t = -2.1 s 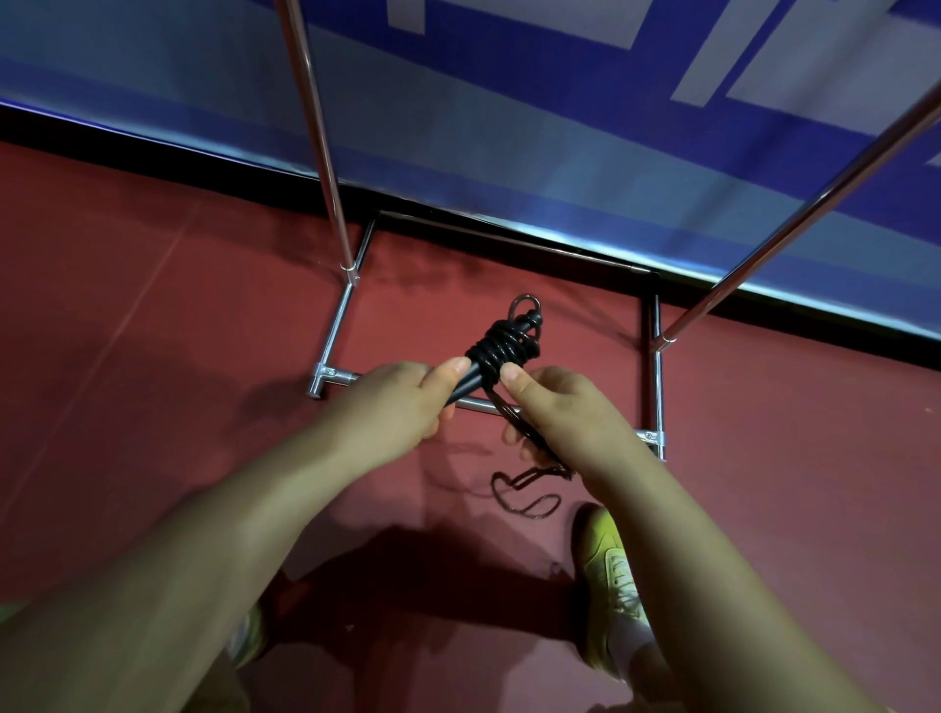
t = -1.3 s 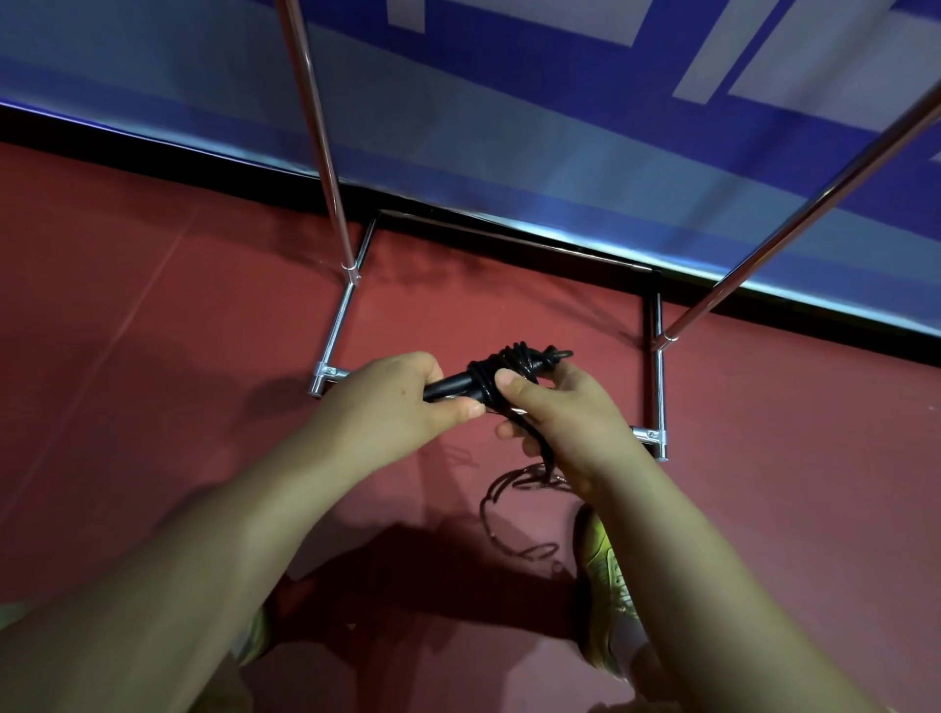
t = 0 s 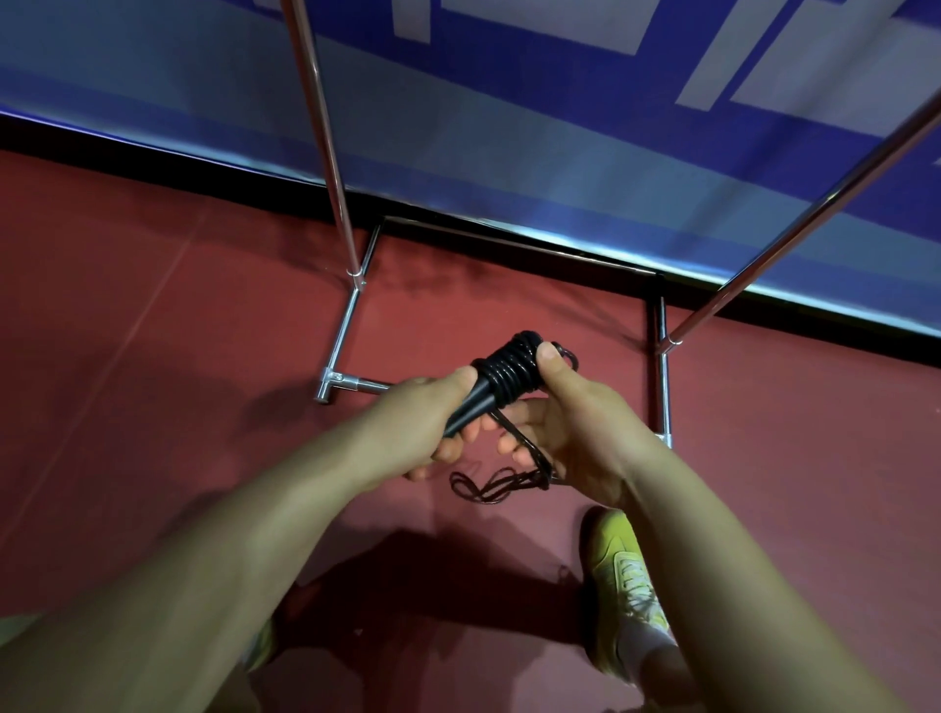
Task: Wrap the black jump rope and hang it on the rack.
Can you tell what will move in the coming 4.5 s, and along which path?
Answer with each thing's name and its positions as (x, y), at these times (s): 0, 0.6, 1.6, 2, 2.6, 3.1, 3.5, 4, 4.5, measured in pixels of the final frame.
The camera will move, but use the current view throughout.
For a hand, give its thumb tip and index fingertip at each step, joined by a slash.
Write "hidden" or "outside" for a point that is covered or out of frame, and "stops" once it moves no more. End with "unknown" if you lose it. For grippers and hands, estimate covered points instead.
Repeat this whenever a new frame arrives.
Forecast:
black jump rope: (500, 379) (496, 364) (521, 356) (512, 365) (502, 354) (497, 368) (507, 349) (509, 355) (501, 372)
left hand: (474, 364)/(476, 432) (471, 359)/(455, 414) (464, 334)/(508, 455) (493, 358)/(494, 433) (467, 343)/(458, 411) (479, 369)/(447, 390) (485, 361)/(507, 433) (475, 354)/(501, 411) (471, 370)/(471, 416)
right hand: (533, 343)/(491, 392) (529, 344)/(495, 440) (546, 322)/(530, 404) (531, 338)/(511, 418) (516, 342)/(531, 423) (505, 347)/(485, 411) (524, 346)/(508, 389) (521, 360)/(497, 404) (508, 370)/(503, 439)

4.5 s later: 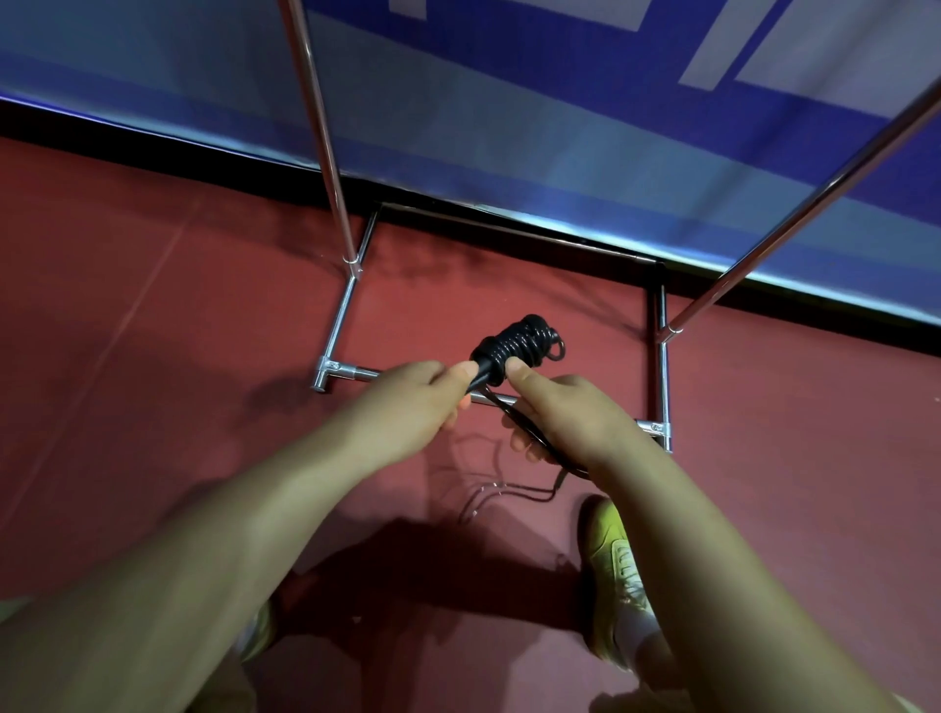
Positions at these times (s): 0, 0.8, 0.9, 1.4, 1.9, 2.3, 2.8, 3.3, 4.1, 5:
black jump rope: (498, 357) (499, 334) (500, 332) (509, 347) (487, 356) (495, 389) (505, 359) (485, 365) (507, 370) (509, 368)
left hand: (468, 354)/(468, 402) (503, 399)/(499, 427) (480, 357)/(504, 435) (482, 337)/(484, 418) (465, 356)/(431, 412) (491, 406)/(445, 410) (488, 382)/(513, 431) (489, 398)/(467, 432) (480, 367)/(485, 397) (523, 386)/(496, 445)
right hand: (505, 355)/(501, 425) (512, 350)/(481, 376) (509, 351)/(481, 370) (507, 366)/(493, 403) (485, 379)/(492, 434) (497, 356)/(488, 421) (507, 348)/(505, 410) (494, 362)/(510, 446) (512, 353)/(495, 411) (527, 345)/(495, 436)

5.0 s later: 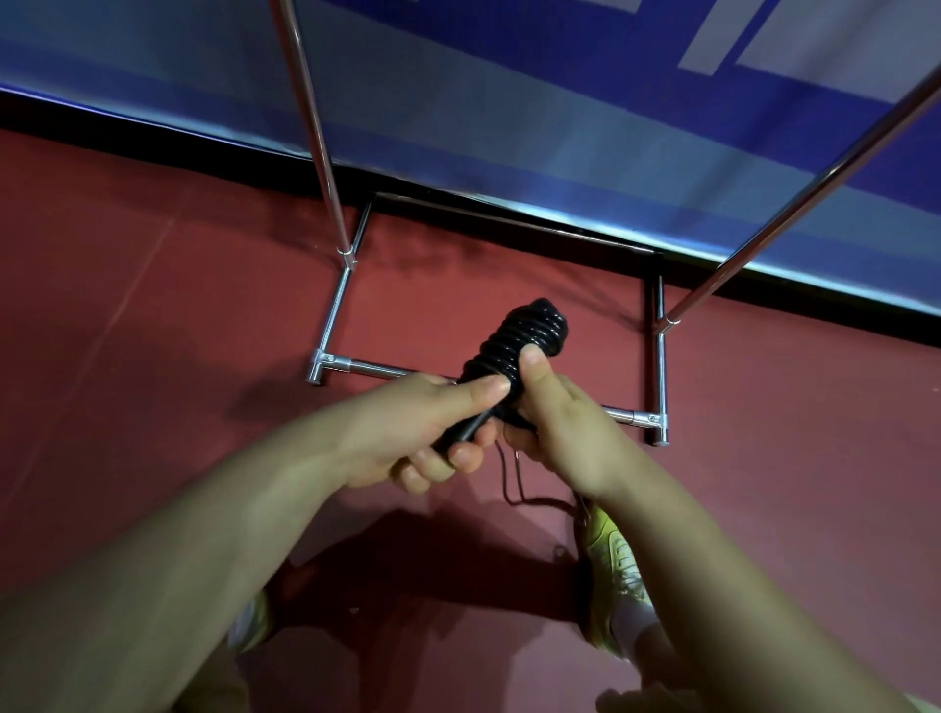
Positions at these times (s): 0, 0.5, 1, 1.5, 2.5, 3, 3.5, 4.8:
black jump rope: (503, 360) (464, 368) (481, 367) (493, 355) (481, 377) (511, 378) (504, 384) (490, 387)
left hand: (517, 378)/(490, 439) (467, 391)/(424, 421) (485, 400)/(455, 408) (506, 405)/(499, 424) (469, 413)/(453, 407) (502, 376)/(498, 425) (510, 410)/(503, 476) (482, 392)/(481, 373)
right hand: (521, 336)/(489, 430) (498, 347)/(507, 436) (496, 342)/(507, 405) (512, 339)/(511, 422) (487, 369)/(475, 437) (511, 356)/(507, 404) (507, 368)/(500, 442) (485, 375)/(485, 437)

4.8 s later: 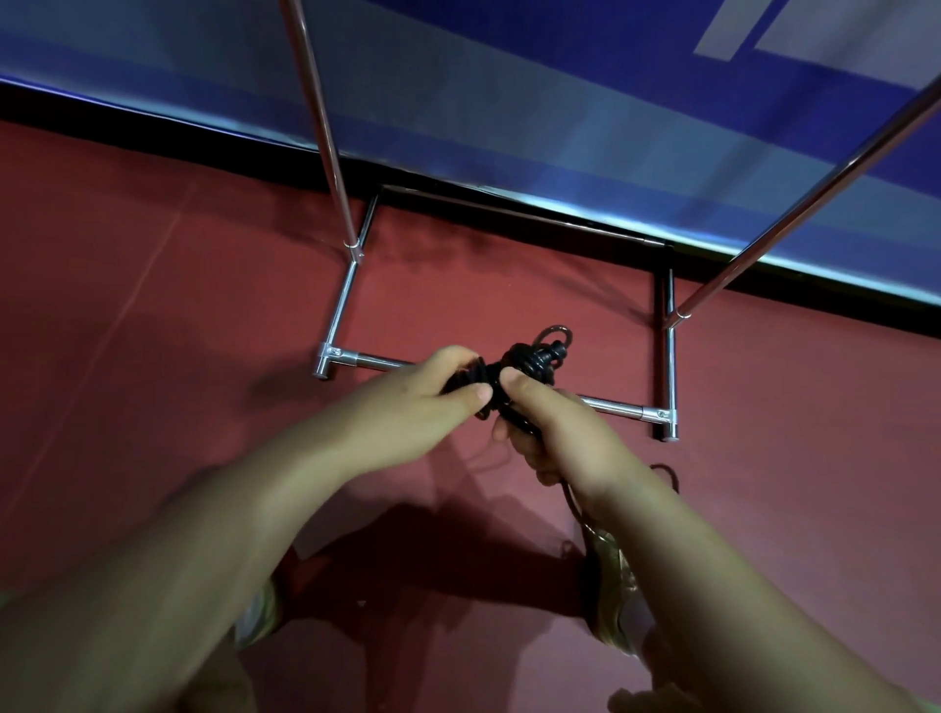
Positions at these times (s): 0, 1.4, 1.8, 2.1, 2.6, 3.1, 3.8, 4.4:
black jump rope: (500, 382) (457, 390) (468, 384) (478, 384) (494, 382) (498, 389) (482, 377) (500, 391)
left hand: (492, 387)/(490, 368) (472, 395)/(481, 384) (487, 389)/(484, 376) (497, 400)/(509, 378) (491, 368)/(520, 418) (522, 342)/(504, 421) (511, 406)/(466, 385) (503, 353)/(504, 428)
right hand: (495, 370)/(495, 433) (500, 402)/(508, 421) (497, 362)/(491, 403) (500, 368)/(493, 405) (532, 332)/(505, 374) (527, 336)/(538, 415) (501, 347)/(497, 393) (526, 336)/(525, 392)

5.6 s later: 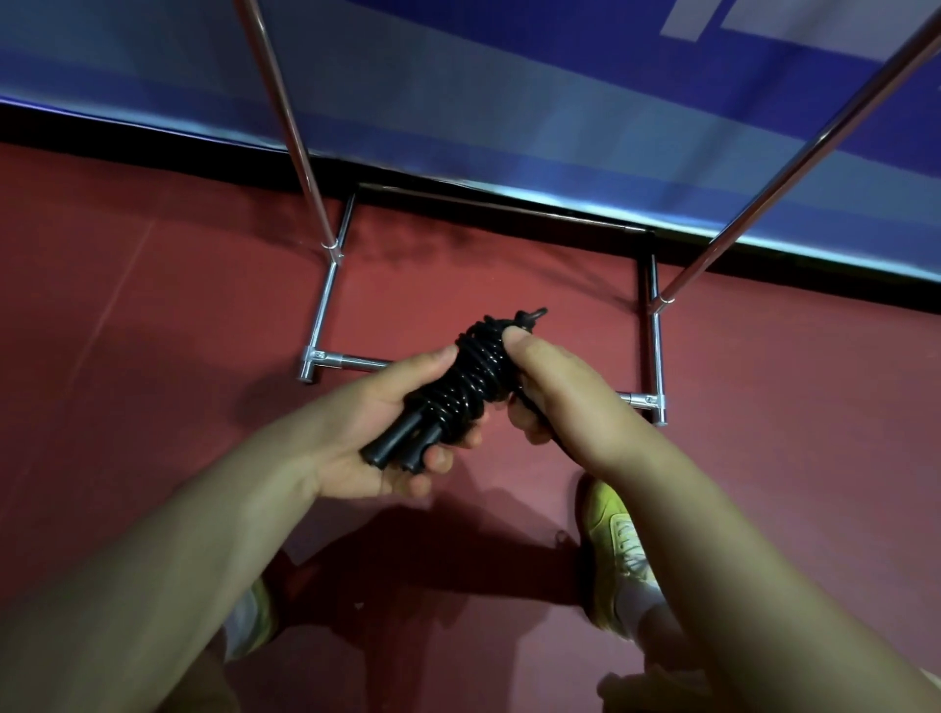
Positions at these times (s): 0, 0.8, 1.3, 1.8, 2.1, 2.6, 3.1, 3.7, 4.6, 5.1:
black jump rope: (460, 387) (466, 372) (449, 382) (446, 406) (414, 374) (414, 373) (413, 383) (410, 386) (429, 390) (433, 404)
left hand: (462, 346)/(494, 388) (475, 384)/(467, 362) (488, 410)/(450, 358) (464, 362)/(473, 375) (430, 327)/(436, 340) (429, 339)/(434, 348) (438, 354)/(472, 357) (442, 347)/(461, 365) (426, 325)/(467, 364) (474, 354)/(471, 371)
right hand: (491, 332)/(498, 383) (487, 353)/(504, 322) (485, 361)/(512, 324) (479, 358)/(499, 321) (511, 374)/(523, 394) (491, 354)/(519, 349) (483, 381)/(486, 353) (468, 370)/(495, 337) (497, 292)/(471, 304) (492, 328)/(477, 334)

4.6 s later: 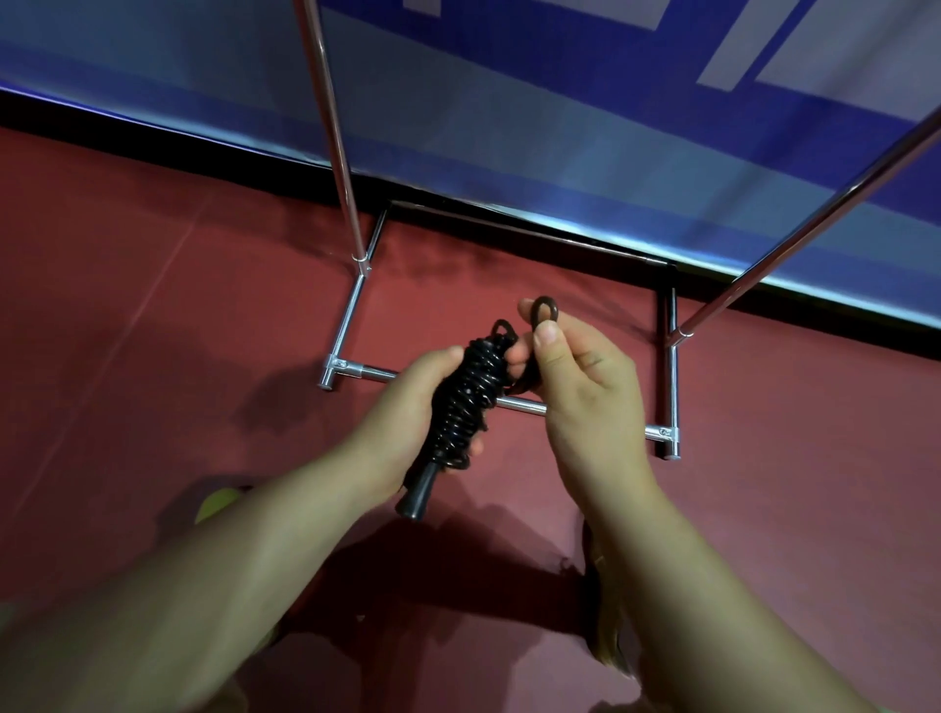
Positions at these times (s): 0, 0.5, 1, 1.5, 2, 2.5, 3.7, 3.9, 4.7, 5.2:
black jump rope: (462, 410) (465, 424) (457, 435) (457, 420) (458, 426) (457, 450) (444, 415) (456, 431) (468, 455) (502, 491)
left hand: (461, 346)/(498, 386) (509, 379)/(502, 394) (506, 360)/(526, 383) (491, 351)/(505, 388) (477, 349)/(497, 347) (497, 392)/(539, 369) (465, 346)/(497, 345) (482, 373)/(508, 374) (514, 421)/(506, 402) (541, 430)/(546, 485)
right hand: (533, 321)/(511, 332) (527, 355)/(513, 360) (533, 387)/(501, 370) (553, 353)/(524, 333) (522, 371)/(510, 410) (533, 405)/(521, 412) (501, 375)/(513, 374) (506, 362)/(517, 369) (520, 380)/(518, 393) (568, 394)/(590, 413)

